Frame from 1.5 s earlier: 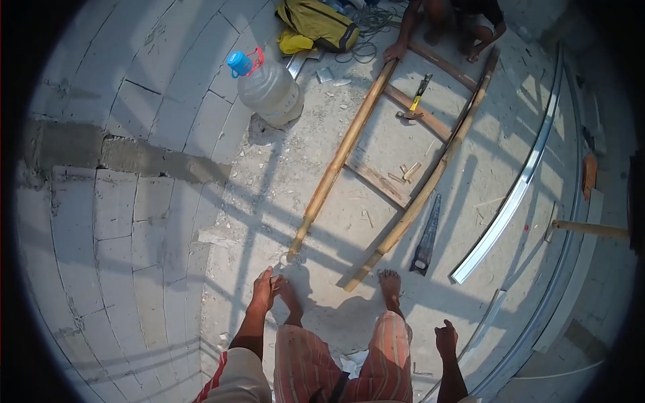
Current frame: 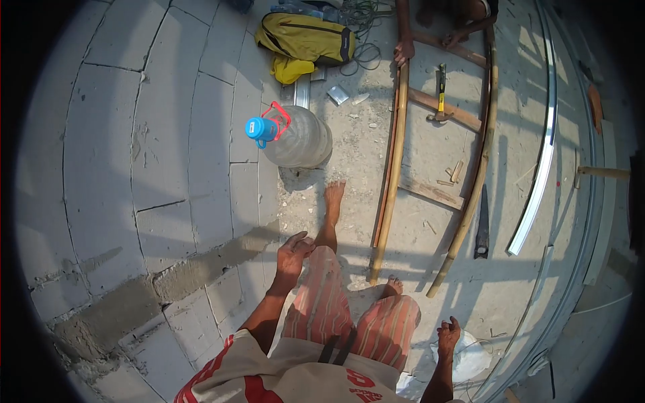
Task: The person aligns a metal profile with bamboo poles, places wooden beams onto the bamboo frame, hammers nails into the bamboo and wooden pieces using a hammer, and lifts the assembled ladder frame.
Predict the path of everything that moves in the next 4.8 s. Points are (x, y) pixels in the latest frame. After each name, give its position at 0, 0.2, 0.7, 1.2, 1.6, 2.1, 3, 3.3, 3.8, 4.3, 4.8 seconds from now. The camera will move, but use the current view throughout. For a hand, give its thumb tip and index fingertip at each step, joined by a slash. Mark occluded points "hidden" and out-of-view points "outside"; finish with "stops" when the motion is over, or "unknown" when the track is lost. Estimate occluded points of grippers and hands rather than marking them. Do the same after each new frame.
short silver metal channel profile: (302, 90) (302, 90) (302, 90) (302, 90) (300, 90) (297, 87) (264, 65) (247, 67) (234, 53) (283, 81) (366, 158)
left hand: (307, 240)/(307, 234) (279, 168)/(283, 165) (284, 216)/(284, 214) (307, 170)/(299, 163) (295, 174)/(284, 174) (296, 178)/(286, 183) (293, 199)/(285, 202) (291, 209)/(285, 210) (268, 205)/(267, 205) (259, 176)/(269, 180) (361, 191)/(370, 187)
right hand: (445, 321)/(450, 316) (415, 319)/(424, 315) (353, 124)/(371, 121) (307, 103)/(324, 102) (289, 98)/(313, 95) (287, 98)/(307, 92) (247, 71)/(259, 85) (239, 59)/(243, 73) (250, 43)/(231, 60) (276, 133)/(286, 154) (314, 265)/(353, 236)

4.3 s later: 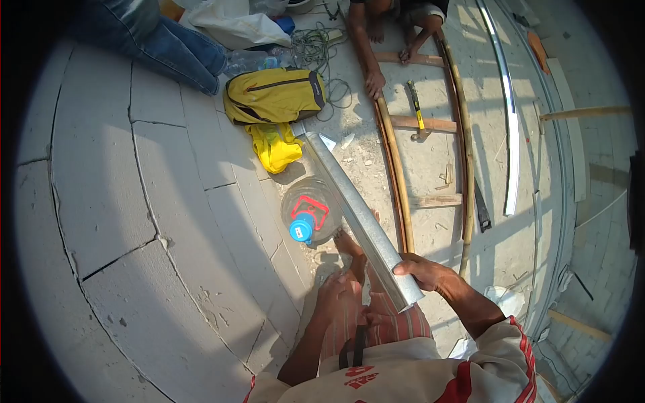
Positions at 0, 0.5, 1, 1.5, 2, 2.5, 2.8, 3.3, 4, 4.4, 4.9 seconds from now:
short silver metal channel profile: (353, 207) (435, 241) (507, 317) (470, 310) (449, 289) (442, 289) stops
yellow bamboo pole: (405, 201) (405, 201) (405, 201) (405, 201) (405, 201) (402, 215) stops
left hand: (342, 279)/(341, 273) (443, 269)/(436, 255) (488, 342)/(485, 314) (435, 284)/(421, 268) (412, 251)/(395, 241) (417, 253)/(411, 245) (419, 255)/(414, 249) stops
right hand: (395, 271)/(379, 265) (424, 321)/(429, 287) (500, 329)/(497, 309) (463, 312)/(463, 306) (443, 290)/(443, 286) stops

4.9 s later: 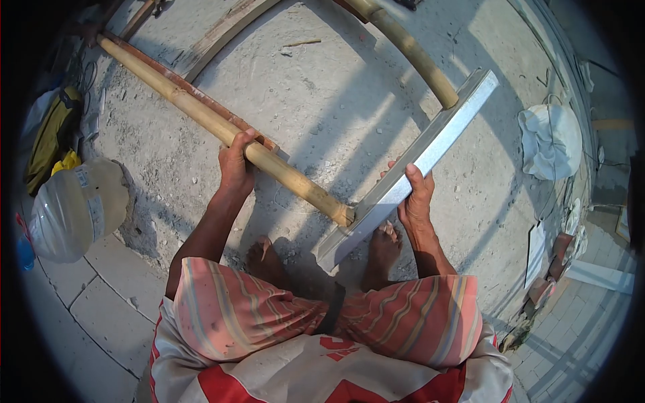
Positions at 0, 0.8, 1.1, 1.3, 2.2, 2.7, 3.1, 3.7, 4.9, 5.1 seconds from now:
short silver metal channel profile: (413, 164) (417, 168) (412, 164) (407, 175) (427, 176) (509, 147) (528, 128) (411, 139) (405, 196) (405, 196)
right hand: (412, 166)/(409, 157) (417, 167)/(417, 159) (407, 164)/(409, 156) (412, 168)/(413, 159) (433, 158)/(432, 159) (524, 127)/(517, 131) (522, 115)/(540, 120) (411, 183)/(450, 146) (384, 172)/(387, 169) (388, 156)/(384, 152)

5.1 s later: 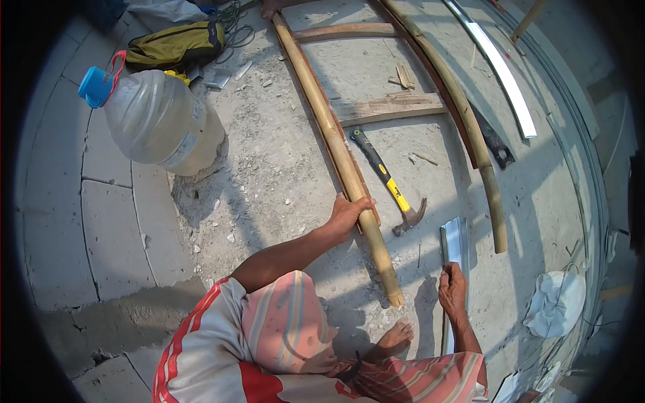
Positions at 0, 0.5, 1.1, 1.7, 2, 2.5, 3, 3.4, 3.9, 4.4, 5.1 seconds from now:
yellow bamboo pole: (332, 133) (331, 121) (337, 125) (344, 136) (342, 133) (332, 116) (333, 114) (332, 113) (328, 124) stops
metal nail: (443, 265) (395, 152) (332, 112) (335, 131) (334, 120) (318, 103) (316, 104) (316, 104) (316, 95) stops
left hand: (371, 200)/(360, 197) (372, 200)/(353, 199) (373, 199)/(353, 197) (371, 204)/(355, 199) (371, 204)/(356, 198) (372, 203)/(354, 198) (374, 202)/(355, 202) (372, 199)/(354, 197) (292, 93)/(289, 79) (312, 91)/(320, 82) (320, 103)/(325, 100)
right hand: (446, 271)/(445, 267) (402, 167)/(398, 165) (333, 103)/(333, 104) (340, 120)/(342, 121) (338, 111)/(339, 112) (320, 94)/(323, 95) (320, 93)/(323, 96) (318, 93)/(320, 93) (319, 106)/(319, 94) (317, 90)/(322, 90) (314, 93)/(316, 88)

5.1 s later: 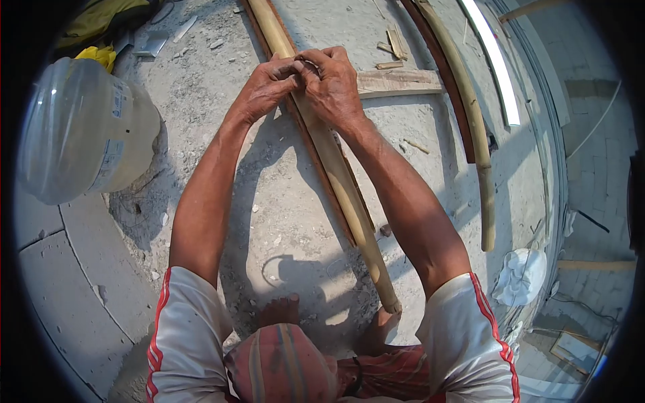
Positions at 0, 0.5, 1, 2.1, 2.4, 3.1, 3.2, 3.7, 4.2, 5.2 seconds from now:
yellow and black claw hammer: (375, 178) (375, 178) (386, 158) (389, 93) (387, 82) (369, 100) (372, 87) (370, 85) (373, 88) (374, 80)
right hand: (299, 66)/(301, 56) (389, 177)/(375, 165) (392, 183)/(392, 179) (385, 119)/(395, 113) (384, 109)/(396, 105) (366, 125)/(385, 123) (372, 123)/(392, 122) (375, 111)/(398, 112) (371, 110)/(393, 112) (380, 106)/(403, 110)

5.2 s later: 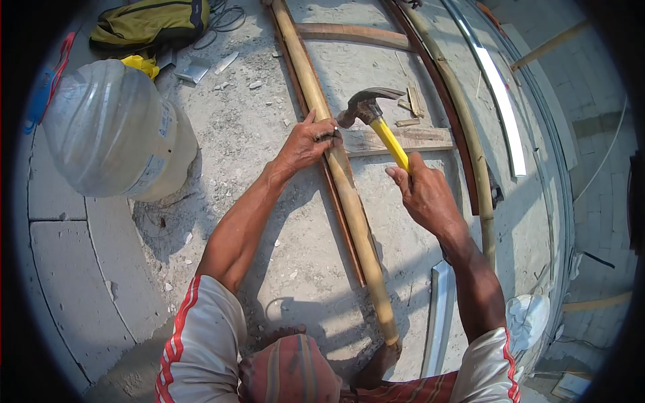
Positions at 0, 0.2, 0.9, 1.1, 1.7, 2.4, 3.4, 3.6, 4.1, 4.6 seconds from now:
yellow and black claw hammer: (394, 148) (433, 124) (380, 164) (419, 145) (411, 175) (485, 140) (449, 128) (540, 171) (574, 154) (560, 130)
left hand: (340, 139)/(340, 135) (343, 142)/(342, 138) (341, 141)/(342, 135) (340, 143)/(342, 137) (360, 161)/(326, 113) (361, 191)/(320, 176) (357, 193)/(326, 178) (359, 195)/(320, 177) stops
right hand: (397, 167)/(415, 171) (417, 147)/(434, 155) (385, 179)/(401, 183) (401, 167)/(416, 170) (399, 189)/(410, 198) (446, 159)/(454, 159) (421, 154)/(436, 154) (480, 153)/(477, 152) (519, 121)/(509, 124) (509, 121)/(504, 129)

